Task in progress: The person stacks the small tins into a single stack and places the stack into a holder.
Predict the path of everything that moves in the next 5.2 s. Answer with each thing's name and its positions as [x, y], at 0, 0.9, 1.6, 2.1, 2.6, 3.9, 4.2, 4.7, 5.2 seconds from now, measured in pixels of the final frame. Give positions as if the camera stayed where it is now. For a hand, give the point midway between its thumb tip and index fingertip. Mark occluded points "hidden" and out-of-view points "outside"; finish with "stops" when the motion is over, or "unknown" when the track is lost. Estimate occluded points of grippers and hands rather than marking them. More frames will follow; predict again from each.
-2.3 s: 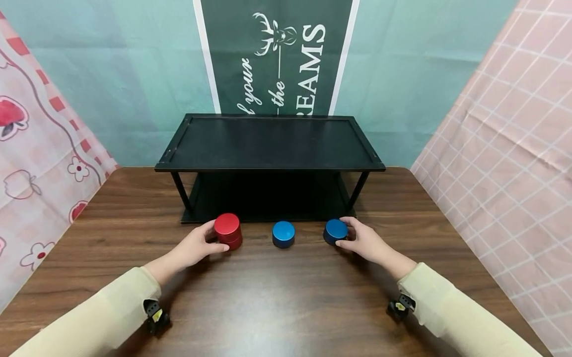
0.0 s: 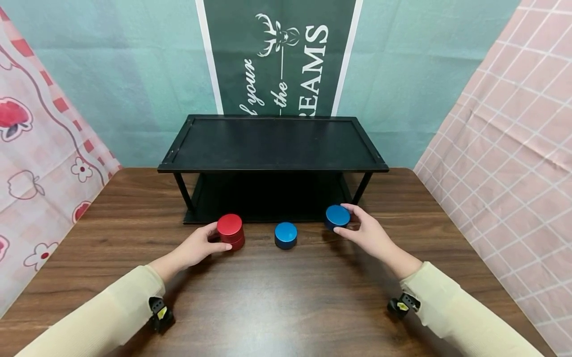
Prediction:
blue round tin: [337, 218] [324, 220] [306, 221] [294, 220] [289, 222] stops
right hand: [344, 218] [331, 219] [314, 220] [302, 221] [295, 221] [293, 224] stops

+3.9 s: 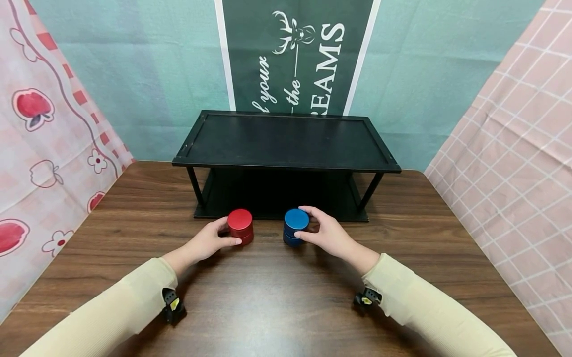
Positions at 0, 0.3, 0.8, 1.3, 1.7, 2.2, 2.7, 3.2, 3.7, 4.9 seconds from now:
blue round tin: [297, 222] [297, 222] [297, 224] [297, 223] [292, 221] [285, 214] [275, 211] [263, 208] [250, 208] [240, 212]
right hand: [303, 222] [303, 223] [304, 224] [304, 224] [299, 221] [291, 215] [279, 211] [267, 208] [254, 207] [244, 210]

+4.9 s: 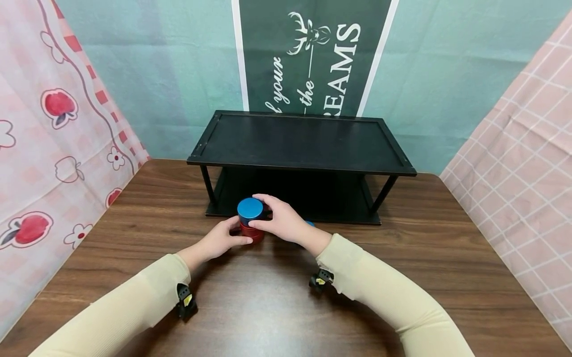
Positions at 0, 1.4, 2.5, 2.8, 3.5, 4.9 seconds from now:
blue round tin: [308, 225] [308, 234] [289, 213] [283, 207] hidden [249, 195]
right hand: [255, 209] [310, 230] unknown

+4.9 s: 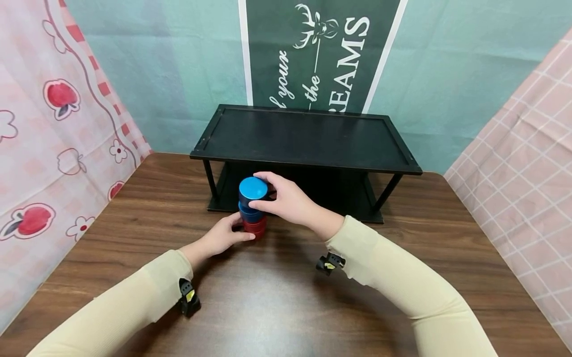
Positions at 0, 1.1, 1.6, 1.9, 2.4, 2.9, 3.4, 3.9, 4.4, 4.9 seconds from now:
right hand: [256, 189] [252, 193] [252, 194] [254, 195] [255, 194] [269, 181] [266, 219] [262, 221] [262, 227] [263, 229]

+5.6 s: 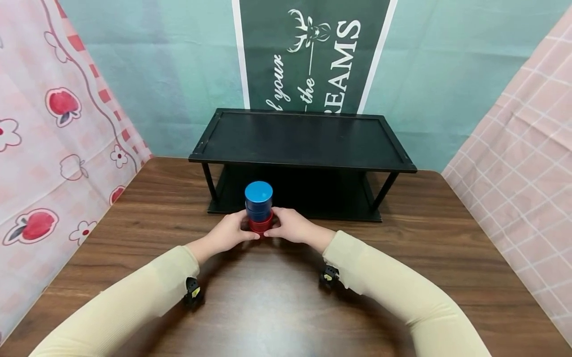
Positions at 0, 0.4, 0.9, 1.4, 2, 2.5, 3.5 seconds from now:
red round tin: [261, 225] [274, 223] [293, 219] [307, 208] [316, 183] [321, 160] [320, 141]
blue round tin: [259, 214] [273, 211] [293, 205] [308, 189] [317, 160] [323, 134] [322, 116]
blue round tin: [259, 196] [273, 193] [296, 185] [313, 169] [324, 134] [332, 106] [328, 93]
left hand: [265, 226] [276, 223] [296, 220] [310, 208] [319, 184] [324, 160] [324, 143]
right hand: [268, 226] [280, 225] [300, 221] [314, 210] [324, 185] [329, 160] [329, 142]

